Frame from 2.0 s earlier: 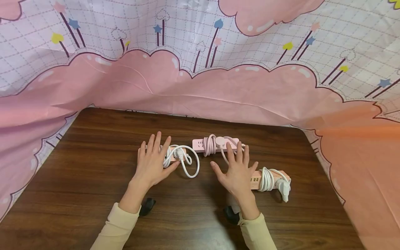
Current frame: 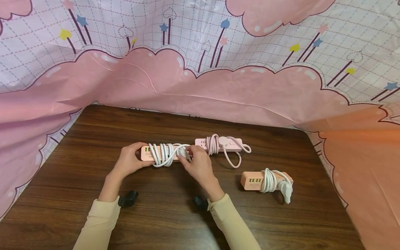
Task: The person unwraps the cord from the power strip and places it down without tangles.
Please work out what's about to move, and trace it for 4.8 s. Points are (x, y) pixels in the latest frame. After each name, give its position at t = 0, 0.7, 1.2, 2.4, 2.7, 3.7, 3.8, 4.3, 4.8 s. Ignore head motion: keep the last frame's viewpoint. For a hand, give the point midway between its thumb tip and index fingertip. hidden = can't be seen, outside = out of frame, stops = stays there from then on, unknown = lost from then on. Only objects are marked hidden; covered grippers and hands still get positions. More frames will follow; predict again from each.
peach power strip with white cord: (165, 153) (164, 153) (178, 148) (199, 150) (201, 150) (206, 150) stops
left hand: (155, 155) (151, 153) (165, 149) (185, 151) (187, 150) (193, 150) stops
right hand: (186, 153) (190, 152) (201, 149) (219, 151) (220, 151) (226, 149) stops

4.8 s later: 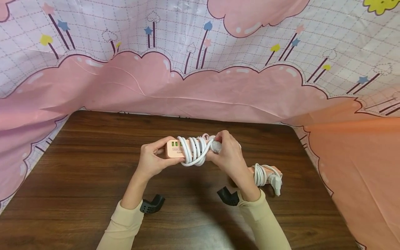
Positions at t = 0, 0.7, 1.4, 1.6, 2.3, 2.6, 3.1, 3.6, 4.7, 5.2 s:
right hand: (215, 146) (216, 145) (217, 141) (217, 141) (215, 138) (217, 143) (217, 144) (218, 143) (215, 144) (217, 149)

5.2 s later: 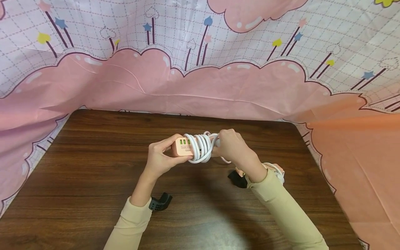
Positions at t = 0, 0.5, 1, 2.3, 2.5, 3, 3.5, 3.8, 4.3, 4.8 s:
peach power strip with white cord: (201, 146) (198, 146) (185, 138) (177, 124) (178, 125) (177, 127) (176, 138) (174, 138) (163, 126) (163, 131)
left hand: (189, 148) (187, 148) (176, 141) (162, 127) (163, 128) (161, 129) (159, 135) (156, 137) (147, 128) (146, 131)
right hand: (218, 148) (218, 145) (222, 152) (236, 204) (214, 179) (177, 153) unknown

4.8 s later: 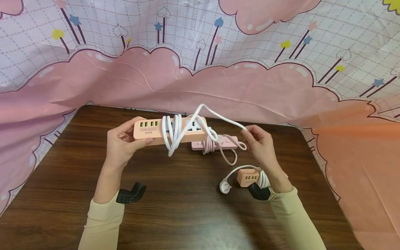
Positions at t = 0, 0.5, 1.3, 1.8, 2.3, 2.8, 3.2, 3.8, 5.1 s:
peach power strip with white cord: (171, 130) (163, 123) (161, 118) (161, 118) (166, 120) (165, 121) (164, 123) (160, 121) (147, 113)
left hand: (154, 129) (148, 124) (144, 118) (145, 118) (148, 119) (149, 121) (147, 123) (142, 121) (130, 116)
right hand: (242, 134) (256, 167) (240, 208) (237, 205) (193, 167) (183, 168) (206, 142) (218, 152) (256, 168)

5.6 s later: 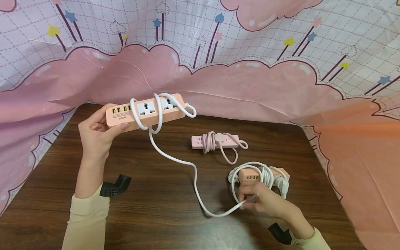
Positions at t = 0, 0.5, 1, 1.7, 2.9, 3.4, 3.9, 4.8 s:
peach power strip with white cord: (147, 112) (148, 113) (152, 114) (159, 116) (149, 118) (145, 125) (128, 120) (88, 137)
left hand: (128, 114) (130, 114) (134, 115) (140, 117) (131, 119) (127, 124) (112, 121) (71, 136)
right hand: (242, 205) (247, 215) (202, 167) (168, 165) (224, 153) (271, 117) (348, 135) unknown

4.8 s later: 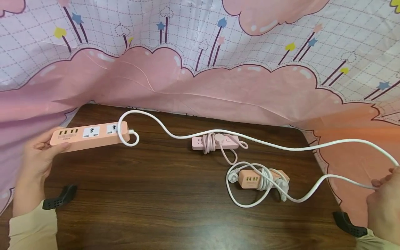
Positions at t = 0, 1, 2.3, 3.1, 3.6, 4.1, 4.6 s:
peach power strip with white cord: (91, 136) (88, 150) (94, 164) (105, 165) stops
left hand: (75, 135) (73, 150) (81, 169) (113, 138) (172, 125) (197, 129) (203, 140)

